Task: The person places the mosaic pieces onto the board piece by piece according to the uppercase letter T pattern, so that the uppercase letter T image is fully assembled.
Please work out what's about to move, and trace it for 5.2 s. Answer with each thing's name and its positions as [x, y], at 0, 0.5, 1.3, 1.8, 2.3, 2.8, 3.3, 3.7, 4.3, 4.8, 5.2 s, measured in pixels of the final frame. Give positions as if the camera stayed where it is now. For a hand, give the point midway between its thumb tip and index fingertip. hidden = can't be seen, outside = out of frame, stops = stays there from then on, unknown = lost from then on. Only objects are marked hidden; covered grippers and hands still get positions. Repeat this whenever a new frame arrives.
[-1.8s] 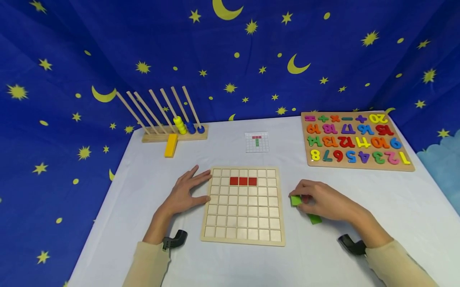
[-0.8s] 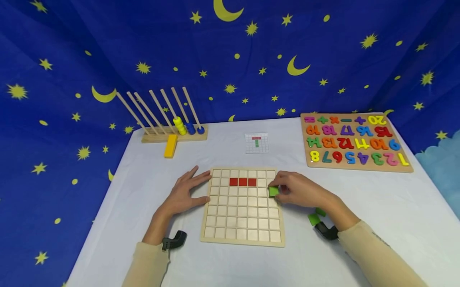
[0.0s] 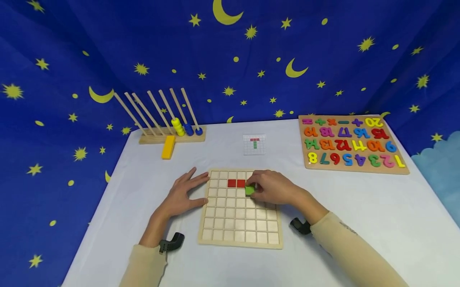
right hand: [246, 192] [239, 194] [238, 195] [244, 198] [259, 202] [278, 207] [301, 213] [305, 220] [308, 223] [308, 219] [308, 219]

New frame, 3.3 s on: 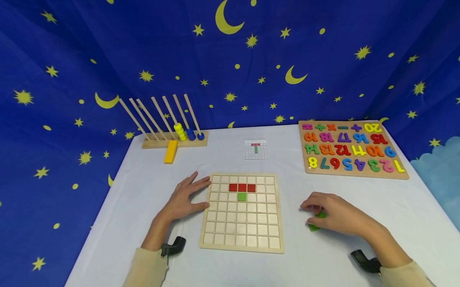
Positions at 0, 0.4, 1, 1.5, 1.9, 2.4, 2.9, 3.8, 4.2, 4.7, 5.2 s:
green square mosaic tile: [313, 226] [313, 225] [314, 225] [312, 220] [313, 220] [310, 218] [310, 217] [308, 214] [304, 212] [296, 207] [289, 204]
right hand: [302, 217] [305, 223] [308, 227] [309, 223] [308, 223] [307, 221] [307, 221] [303, 218] [299, 215] [291, 210] [285, 208]

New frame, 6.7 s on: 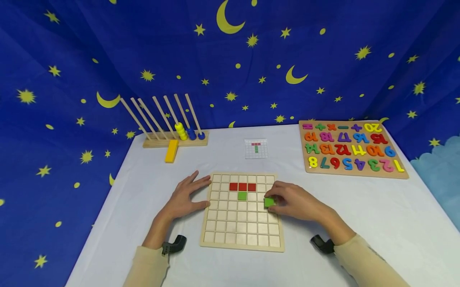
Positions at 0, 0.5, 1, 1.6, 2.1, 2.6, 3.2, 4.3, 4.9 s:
green square mosaic tile: [269, 203] [256, 204] [245, 203] stops
right hand: [265, 205] [252, 207] [241, 207] [238, 208] [243, 207] [264, 203] [285, 199] [314, 207] [314, 215]

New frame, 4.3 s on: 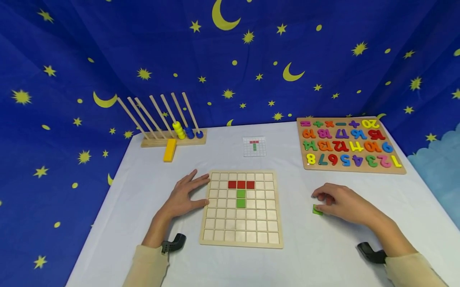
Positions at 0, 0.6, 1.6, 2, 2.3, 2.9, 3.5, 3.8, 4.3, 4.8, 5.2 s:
green square mosaic tile: [318, 210] [318, 208] [318, 208] [318, 208] [318, 208] [312, 207] [304, 206] [297, 206] [284, 206] [270, 208] [257, 210]
right hand: [312, 204] [312, 212] [314, 211] [314, 211] [313, 212] [308, 211] [299, 210] [292, 209] [279, 211] [265, 212] [253, 214]

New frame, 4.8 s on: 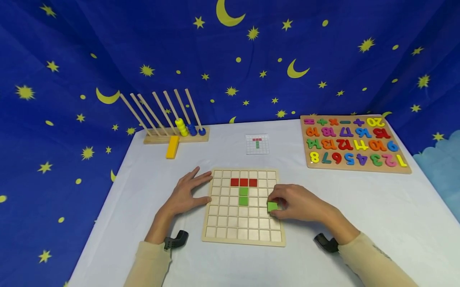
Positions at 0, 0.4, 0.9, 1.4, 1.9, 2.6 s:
green square mosaic tile: [272, 206] [259, 208] [247, 209] [242, 211] stops
right hand: [268, 210] [255, 212] [243, 212] [241, 214] [239, 214] [270, 197]

